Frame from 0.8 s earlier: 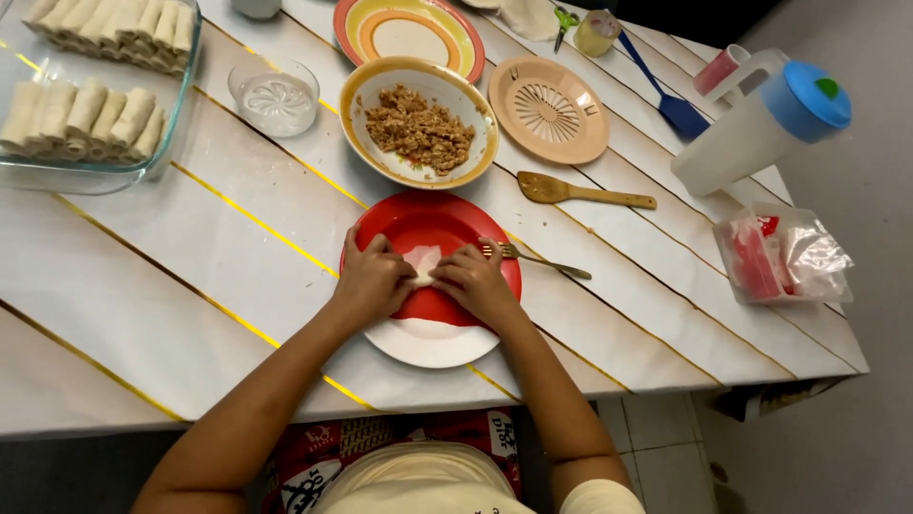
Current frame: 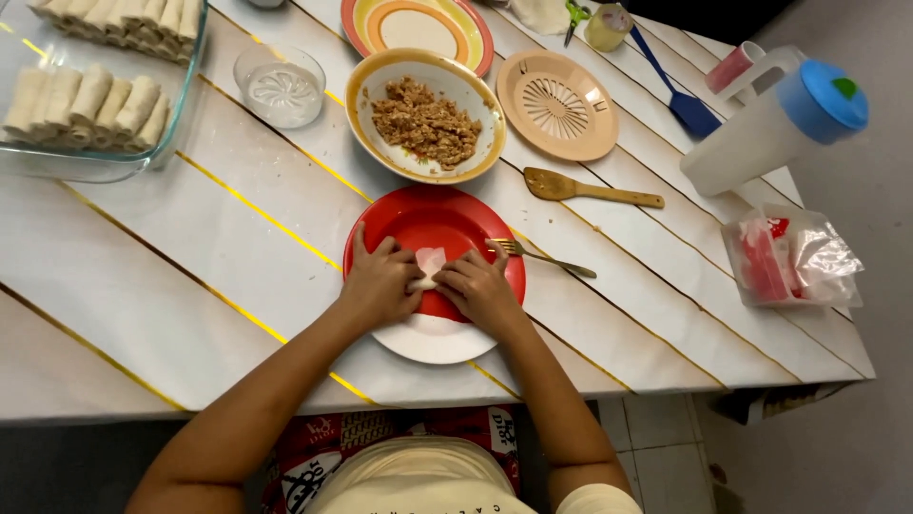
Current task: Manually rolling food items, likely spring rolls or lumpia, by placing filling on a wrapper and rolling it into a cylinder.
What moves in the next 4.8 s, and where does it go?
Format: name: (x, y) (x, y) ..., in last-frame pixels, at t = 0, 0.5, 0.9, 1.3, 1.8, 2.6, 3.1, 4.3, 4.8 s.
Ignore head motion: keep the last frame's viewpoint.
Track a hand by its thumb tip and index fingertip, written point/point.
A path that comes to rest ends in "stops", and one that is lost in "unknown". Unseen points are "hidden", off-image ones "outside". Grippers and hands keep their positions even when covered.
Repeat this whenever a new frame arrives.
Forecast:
right hand: (438, 286)/(439, 280) (437, 286)/(438, 278) (435, 283)/(435, 277) (435, 282)/(434, 273) (434, 284)/(434, 277) (438, 280)/(436, 273) (438, 277)/(437, 269) stops

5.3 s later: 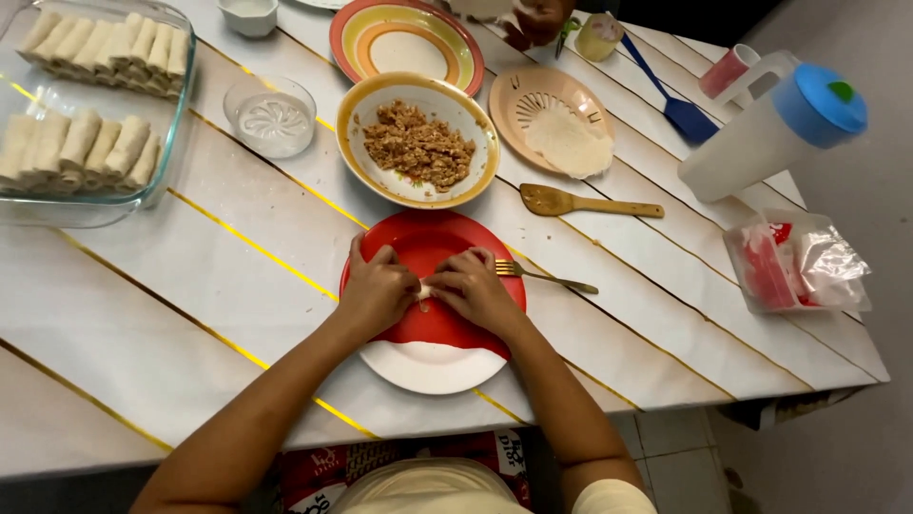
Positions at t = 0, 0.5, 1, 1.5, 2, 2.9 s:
right hand: (433, 293)/(430, 286) (428, 295)/(429, 288) (429, 289)/(429, 283) (430, 290)/(428, 283) (432, 292)/(423, 274) (456, 275)/(455, 241)

